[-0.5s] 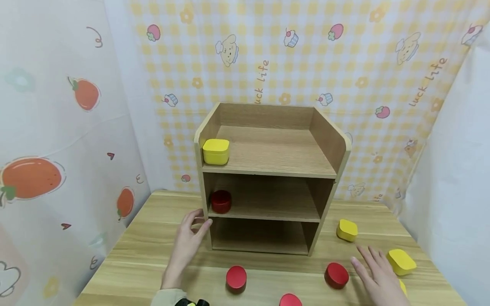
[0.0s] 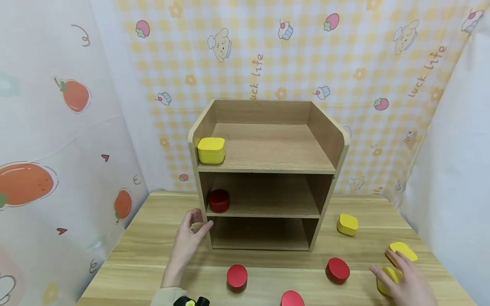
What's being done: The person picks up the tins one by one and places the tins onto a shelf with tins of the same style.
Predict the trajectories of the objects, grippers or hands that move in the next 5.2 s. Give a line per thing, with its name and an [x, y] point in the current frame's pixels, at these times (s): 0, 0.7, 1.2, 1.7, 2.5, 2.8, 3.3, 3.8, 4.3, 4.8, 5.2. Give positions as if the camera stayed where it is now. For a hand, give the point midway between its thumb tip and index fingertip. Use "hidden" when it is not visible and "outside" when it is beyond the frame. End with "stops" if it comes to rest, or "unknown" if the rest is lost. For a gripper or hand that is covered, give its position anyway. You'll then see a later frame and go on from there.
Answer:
yellow square tin: [389, 281] [391, 282] [390, 277] [389, 273] [373, 249] [364, 238] [332, 215] [305, 195] [272, 161] [257, 150] [255, 148]
right hand: [379, 259] [390, 280] unknown

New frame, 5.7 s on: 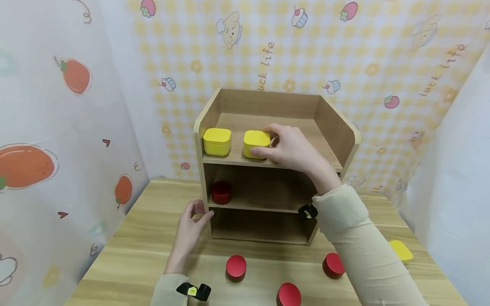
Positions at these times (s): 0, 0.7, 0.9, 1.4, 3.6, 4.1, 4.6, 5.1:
right hand: [253, 142] [256, 136] [262, 129] [289, 143] [410, 238] [405, 246] [399, 249] [398, 253]

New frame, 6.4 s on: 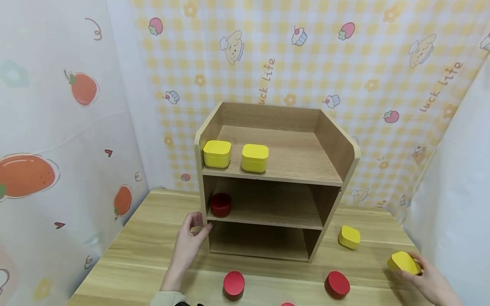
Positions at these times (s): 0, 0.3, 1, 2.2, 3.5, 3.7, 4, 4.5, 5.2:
yellow square tin: [403, 264] [402, 259] [388, 241] [350, 232] [299, 175] [297, 166] [294, 162] stops
right hand: [403, 264] [401, 258] [388, 238] [347, 234] [294, 174] [292, 165] [290, 159] [289, 157] [286, 152]

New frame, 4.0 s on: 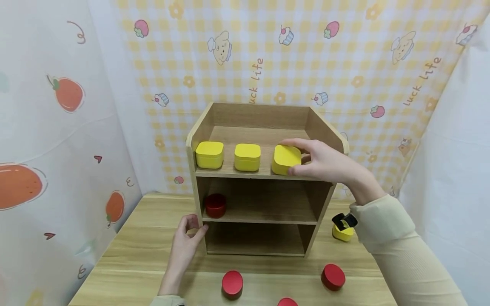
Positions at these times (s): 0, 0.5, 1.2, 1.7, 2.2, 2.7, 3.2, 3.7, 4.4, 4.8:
right hand: [282, 157] [281, 155] [277, 151] [283, 150] [342, 165] [366, 201] [362, 211] [354, 212] [347, 218] [342, 222]

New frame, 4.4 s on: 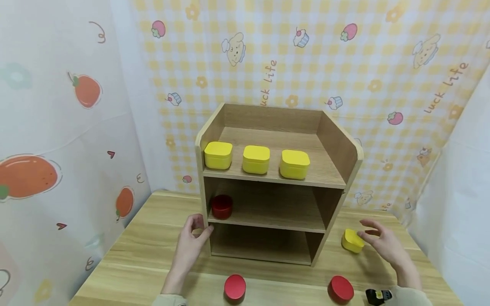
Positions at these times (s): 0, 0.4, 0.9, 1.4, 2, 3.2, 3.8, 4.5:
yellow square tin: [353, 241] [353, 241] [353, 241] [354, 241] [361, 238] [365, 228] [367, 226] [365, 221]
right hand: [358, 228] [353, 232] [348, 237] [351, 242] [358, 238] [360, 226] [363, 227] [361, 222]

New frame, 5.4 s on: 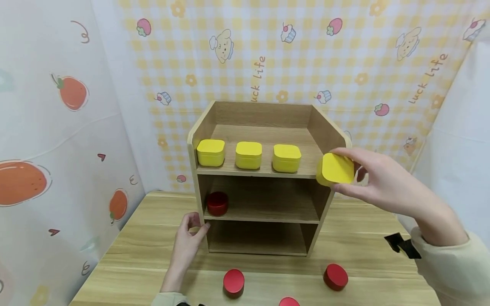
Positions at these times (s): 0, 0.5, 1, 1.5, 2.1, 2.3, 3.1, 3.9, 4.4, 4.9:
yellow square tin: [335, 170] [328, 158] [325, 159] stops
right hand: [331, 173] [323, 160] [319, 158] [318, 156] [315, 154] [315, 151] [333, 172] [361, 233] [355, 251] [338, 271]

